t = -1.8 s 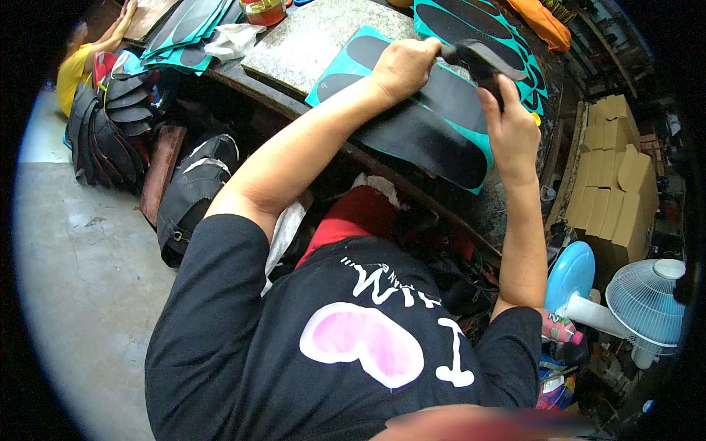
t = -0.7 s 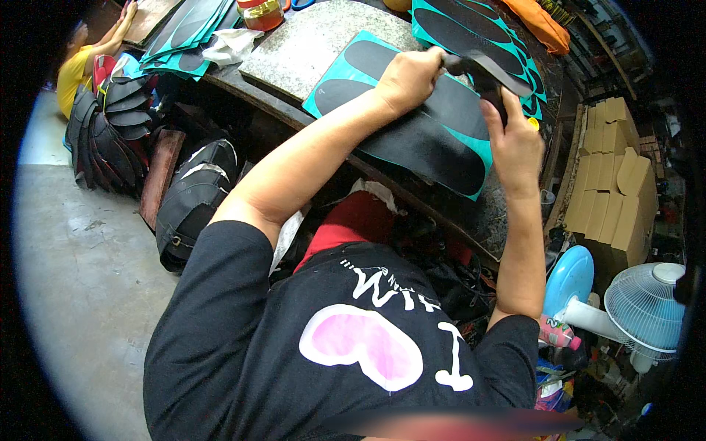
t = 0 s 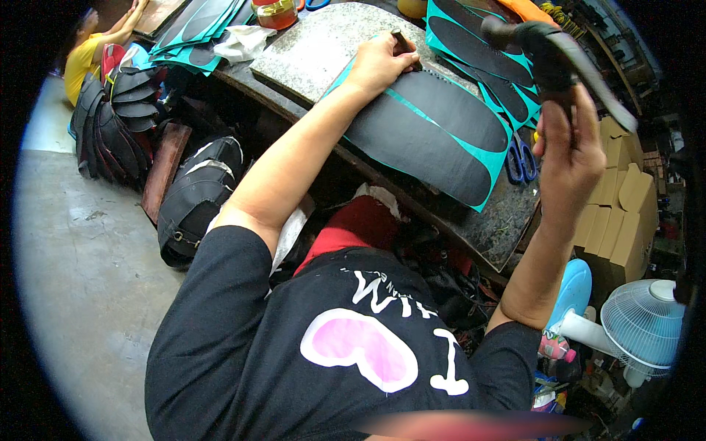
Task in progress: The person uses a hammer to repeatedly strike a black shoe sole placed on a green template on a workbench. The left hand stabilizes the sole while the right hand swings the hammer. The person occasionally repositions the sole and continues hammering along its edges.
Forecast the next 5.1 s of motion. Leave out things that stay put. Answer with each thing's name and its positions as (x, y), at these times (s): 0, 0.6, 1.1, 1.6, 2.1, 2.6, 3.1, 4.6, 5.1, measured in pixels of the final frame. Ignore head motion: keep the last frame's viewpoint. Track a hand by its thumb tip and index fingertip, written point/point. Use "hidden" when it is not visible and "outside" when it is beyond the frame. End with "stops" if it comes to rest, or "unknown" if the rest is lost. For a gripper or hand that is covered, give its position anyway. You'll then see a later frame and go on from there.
claw hammer with dark handle: (556, 88) (563, 93) (542, 94) (535, 103) (513, 118) (573, 96) (577, 95) (508, 109) (579, 100)
metal hole punch: (406, 49) (413, 51) (421, 52) (427, 55) (405, 31) (409, 50) (406, 49) (401, 32) (415, 50)
left hand: (415, 55)/(412, 50) (424, 58)/(420, 53) (429, 59)/(425, 55) (437, 61)/(433, 58) (420, 40)/(416, 36) (419, 56)/(413, 54) (417, 57)/(413, 52) (422, 40)/(417, 36) (426, 62)/(422, 55)
right hand: (541, 110)/(555, 87) (547, 112)/(562, 92) (532, 109)/(546, 92) (531, 115)/(544, 100) (508, 123)/(520, 111) (555, 109)/(569, 81) (560, 102)/(574, 77) (501, 114)/(514, 102) (553, 104)/(564, 79)

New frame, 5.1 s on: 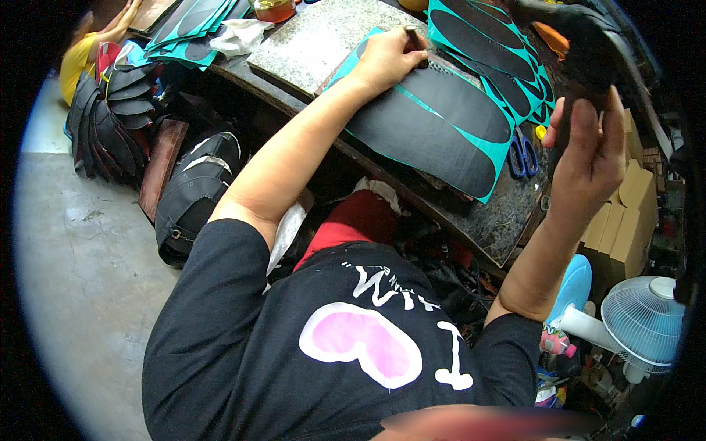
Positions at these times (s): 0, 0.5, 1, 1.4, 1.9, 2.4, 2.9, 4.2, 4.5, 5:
claw hammer with dark handle: (585, 97) (564, 90) (512, 112) (593, 109) (524, 175) (506, 197) (513, 222) (503, 177) (500, 181) (585, 156)
metal hole punch: (416, 43) (421, 45) (407, 33) (423, 44) (365, 13) (329, 85) (343, 48) (400, 53) (412, 67) (430, 68)
green sheet with two black soles: (424, 116) (424, 116) (424, 116) (424, 116) (424, 116) (418, 99) (414, 79) (427, 94) stops
left hand: (427, 55)/(423, 48) (431, 53)/(426, 48) (422, 40)/(416, 37) (435, 55)/(428, 46) (379, 17)/(377, 16) (347, 89)/(343, 81) (360, 49)/(353, 44) (416, 59)/(411, 56) (425, 74)/(420, 70) (438, 78)/(432, 66)
right hand: (559, 101)/(570, 75) (548, 106)/(562, 87) (508, 118)/(519, 104) (568, 114)/(583, 87) (523, 176)/(516, 173) (500, 200)/(499, 188) (508, 220)/(510, 206) (504, 179)/(495, 170) (500, 182)/(491, 174) (565, 161)/(576, 131)

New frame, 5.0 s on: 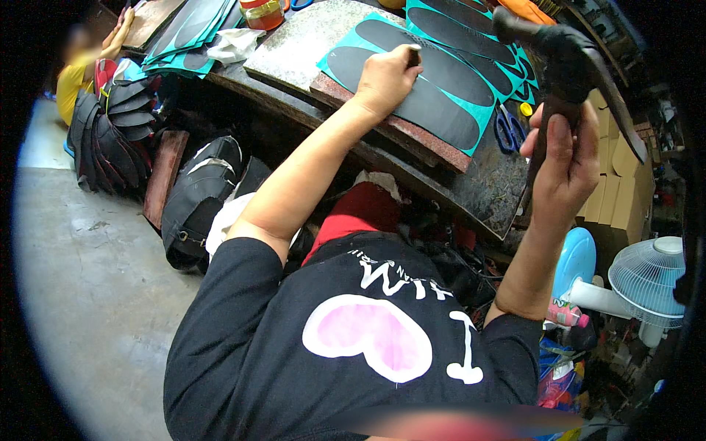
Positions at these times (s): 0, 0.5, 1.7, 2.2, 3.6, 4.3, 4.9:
claw hammer with dark handle: (560, 110) (511, 119) (502, 121) (497, 128) (490, 156) stops
metal hole punch: (414, 58) (404, 61) (424, 69) (444, 84) (416, 52) (410, 61) (394, 56)
left hand: (421, 67)/(415, 56) (414, 64)/(410, 61) (430, 74)/(427, 69) (442, 86)/(439, 77) (431, 56)/(426, 53) (420, 67)/(416, 63) (406, 61)/(400, 56)
right hand: (542, 117)/(549, 90) (507, 123)/(515, 111) (495, 127)/(507, 114) (499, 136)/(510, 124) (485, 162)/(499, 151) stops

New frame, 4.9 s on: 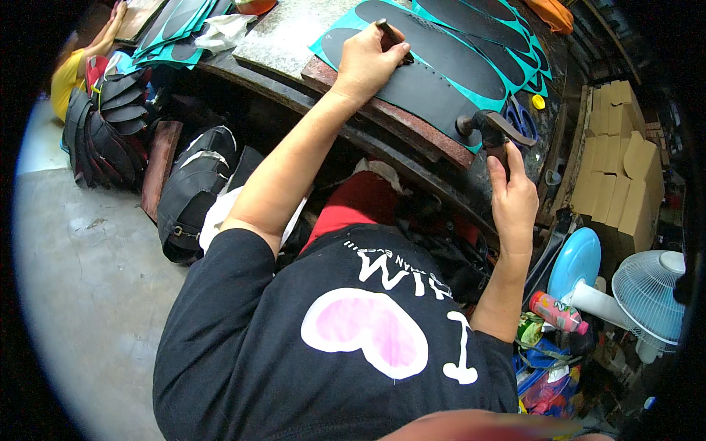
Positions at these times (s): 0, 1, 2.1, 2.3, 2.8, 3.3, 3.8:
claw hammer with dark handle: (498, 151) (515, 128) (529, 144) (525, 136) (583, 113) (581, 121) (568, 121)
metal hole punch: (395, 40) (398, 42) (419, 50) (392, 37) (409, 42) (408, 43) (413, 47)
left hand: (408, 44)/(402, 40) (408, 46)/(404, 43) (429, 53)/(423, 47) (406, 41)/(401, 38) (419, 52)/(413, 42) (420, 51)/(413, 45) (425, 52)/(418, 47)
right hand: (493, 158)/(506, 143) (508, 132)/(521, 118) (523, 152)/(537, 136) (518, 143)/(533, 125) (554, 106)/(572, 77) (564, 126)/(581, 100) (555, 131)/(573, 109)

